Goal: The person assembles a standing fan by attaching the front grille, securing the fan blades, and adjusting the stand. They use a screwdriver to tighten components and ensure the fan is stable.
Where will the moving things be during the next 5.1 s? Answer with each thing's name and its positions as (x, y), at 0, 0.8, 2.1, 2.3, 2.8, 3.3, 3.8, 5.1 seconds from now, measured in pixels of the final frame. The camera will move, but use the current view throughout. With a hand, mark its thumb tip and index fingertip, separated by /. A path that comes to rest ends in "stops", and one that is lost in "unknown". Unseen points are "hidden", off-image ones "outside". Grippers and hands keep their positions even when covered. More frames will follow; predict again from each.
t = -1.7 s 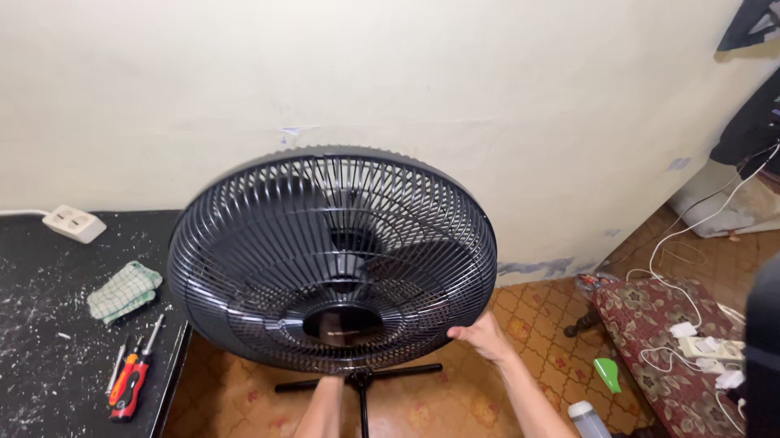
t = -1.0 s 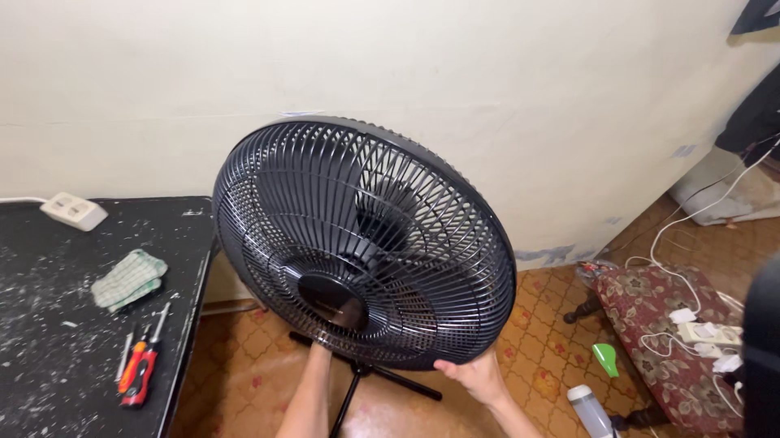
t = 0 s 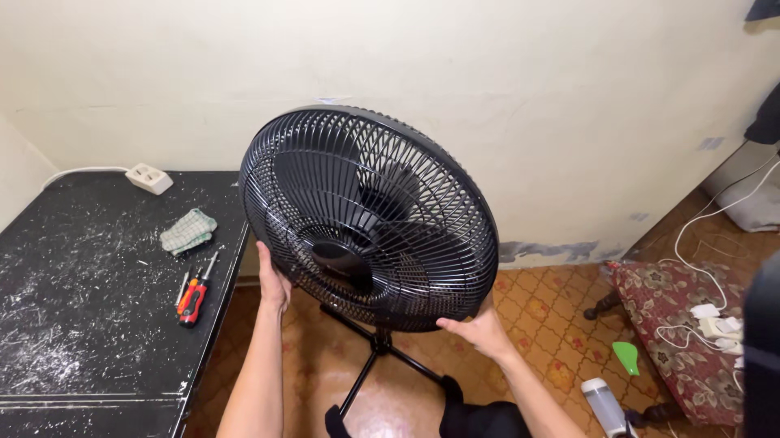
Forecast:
black standing fan: (369, 231) (389, 222) (419, 226) (403, 228) (387, 253) (389, 242) (397, 244) (399, 238)
left hand: (258, 243)/(284, 229) (289, 285)/(276, 274) (302, 281)/(317, 262) (286, 286)/(305, 265) (251, 310)/(275, 283) (234, 254)/(264, 235) (242, 285)/(259, 257) (245, 257)/(273, 238)
right hand: (442, 319)/(464, 276) (496, 256)/(501, 225) (528, 271)/(518, 252) (518, 279)/(510, 255) (529, 261)/(506, 247) (536, 244)/(515, 225) (532, 240)/(507, 225) (543, 247)/(531, 222)

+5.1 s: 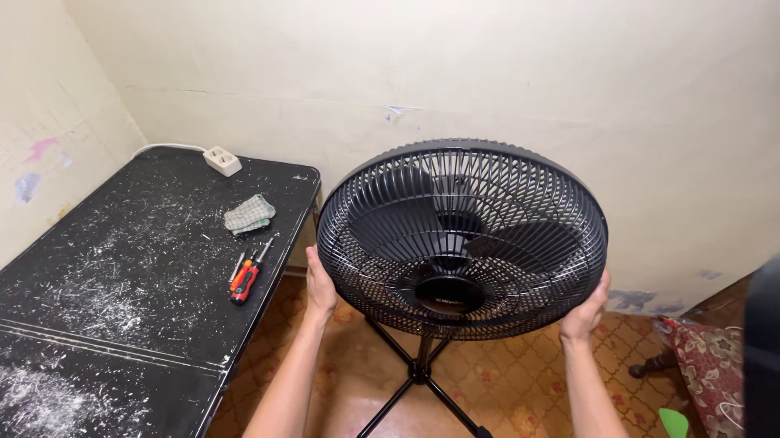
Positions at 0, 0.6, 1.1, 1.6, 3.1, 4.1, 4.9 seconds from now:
left hand: (308, 248)/(333, 234) (347, 262)/(344, 238) (328, 248)/(320, 226) (326, 250)/(323, 232) (323, 257)/(314, 227) (306, 231)/(330, 216) (318, 255)/(333, 228)
right hand: (607, 281)/(595, 253) (616, 288)/(594, 259) (585, 275)/(579, 252) (565, 282)/(624, 259) (558, 283)/(601, 251) (606, 264)/(574, 252) (611, 267)/(572, 248)

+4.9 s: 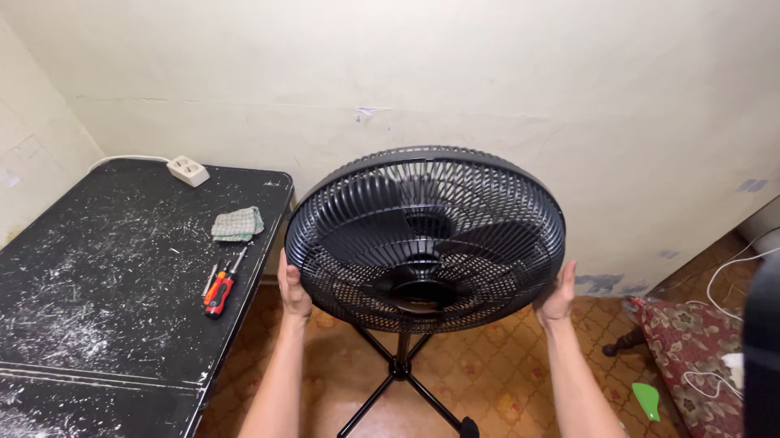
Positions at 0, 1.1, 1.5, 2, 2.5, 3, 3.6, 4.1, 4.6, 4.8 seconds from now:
black standing fan: (423, 251) (426, 249) (427, 241) (432, 242) (428, 240) (437, 238) (426, 239) (418, 244) (433, 242) (431, 242)
left hand: (288, 267)/(304, 239) (303, 285)/(302, 248) (311, 247)/(312, 241) (321, 256)/(312, 239) (312, 269)/(311, 251) (321, 281)/(315, 259) (300, 264)/(287, 236) (398, 148)/(376, 112) (434, 151)/(413, 111) (426, 159)/(401, 114)
right hand: (573, 265)/(537, 248) (567, 281)/(543, 258) (566, 256)/(543, 245) (564, 256)/(559, 241) (553, 283)/(548, 271) (552, 295)/(555, 284) (555, 288)/(557, 266) (507, 173)/(512, 139) (452, 156)/(465, 116) (457, 159)/(473, 117)

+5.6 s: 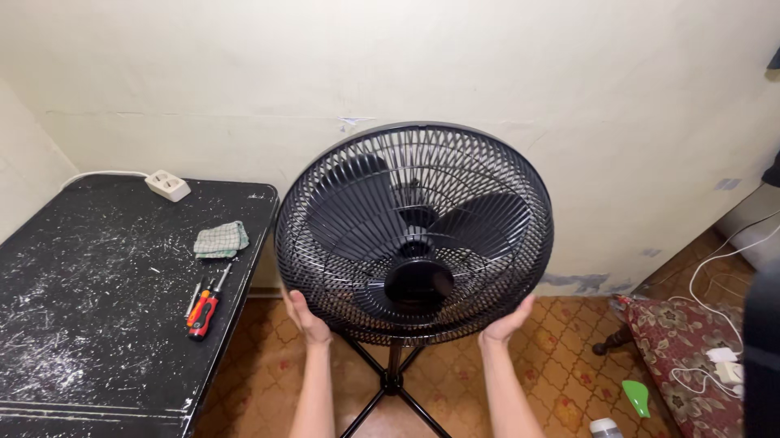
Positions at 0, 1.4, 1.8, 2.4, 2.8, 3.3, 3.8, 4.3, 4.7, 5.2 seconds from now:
black standing fan: (414, 246) (407, 272) (409, 253) (409, 254) (416, 260) (423, 266) (427, 263) (409, 264) stops
thin silver screwdriver: (193, 299) (193, 299) (193, 299) (193, 299) (193, 299) (193, 299) (189, 305) (190, 291) (362, 318) (525, 295)
left hand: (290, 292)/(291, 271) (298, 329)/(307, 311) (297, 323)/(307, 301) (280, 317)/(283, 311) (214, 331)/(210, 323) (191, 322)/(186, 320) (191, 316)/(185, 319) (210, 305)/(212, 296) (377, 322)/(366, 316) (483, 318)/(481, 309)
right hand: (533, 295)/(516, 272) (503, 308)/(486, 293) (518, 310)/(499, 285) (521, 298)/(505, 277) (534, 301)/(560, 282) (533, 302)/(558, 275) (535, 303)/(556, 281) (519, 293)/(544, 272) (481, 308)/(480, 299) (525, 291)/(512, 297)

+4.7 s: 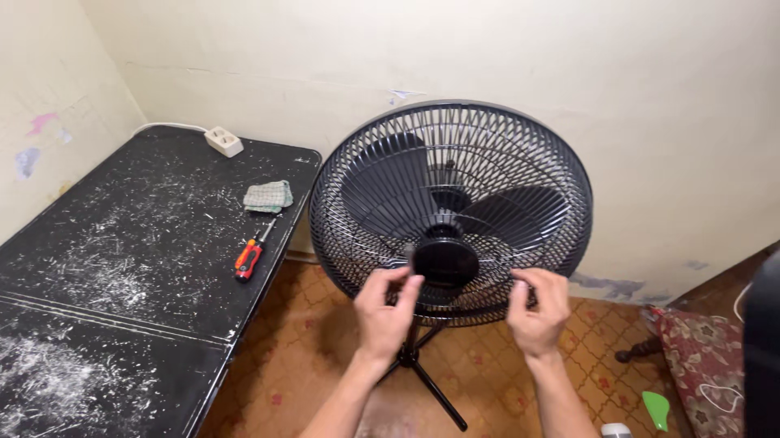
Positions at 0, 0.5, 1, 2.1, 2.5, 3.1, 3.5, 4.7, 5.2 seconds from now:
black standing fan: (447, 227) (447, 227) (444, 226) (424, 227) (431, 228) (422, 230) (434, 233) (430, 230) (425, 238)
thin silver screwdriver: (408, 268) (568, 271) (604, 258) (591, 219) (593, 222) (575, 271) (569, 271) (562, 273) (559, 280)
left hand: (416, 280)/(405, 273) (524, 287)/(523, 276) (586, 178)/(560, 137) (556, 183)/(528, 142) (558, 195)/(556, 159) (542, 195)/(542, 167) (304, 214)/(274, 199) (300, 265)/(321, 241) (295, 252)/(318, 233)
right hand: (520, 280)/(519, 271) (566, 269)/(551, 275) (597, 264)/(603, 244) (586, 222)/(585, 208) (596, 225)/(575, 215) (569, 272)/(564, 258) (569, 283)/(567, 262) (561, 276)/(564, 277) (558, 285)/(550, 286)

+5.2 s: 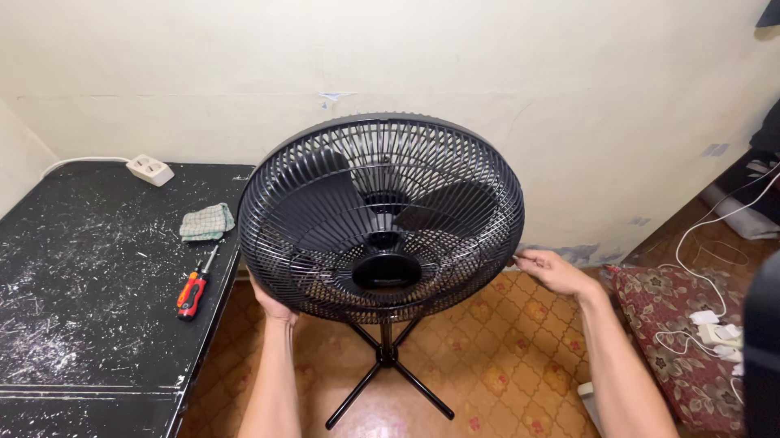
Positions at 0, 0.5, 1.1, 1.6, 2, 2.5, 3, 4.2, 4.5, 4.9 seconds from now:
black standing fan: (383, 234) (379, 232) (366, 226) (368, 223) (380, 220) (386, 220) (402, 225) (414, 225) (419, 215) (416, 217)
thin silver screwdriver: (517, 257) (510, 258) (507, 248) (498, 265) (492, 277) (485, 290) (403, 346) (299, 338) (275, 315) (300, 306)
left hand: (247, 268)/(272, 245) (336, 303)/(352, 271) (387, 305)/(401, 271) (392, 293)/(407, 269) (340, 319)/(362, 291) (328, 300)/(359, 278) (379, 335)/(380, 336) (293, 347)/(303, 350) (276, 317)/(290, 320) (288, 295)/(298, 290)
right hand: (518, 262)/(512, 263) (512, 260)/(514, 262) (511, 252)/(516, 251) (501, 267)/(490, 261) (500, 260)/(492, 255) (484, 292)/(477, 297) (404, 335)/(402, 336) (413, 325)/(402, 315) (421, 314)/(409, 310) (423, 320)/(411, 311)

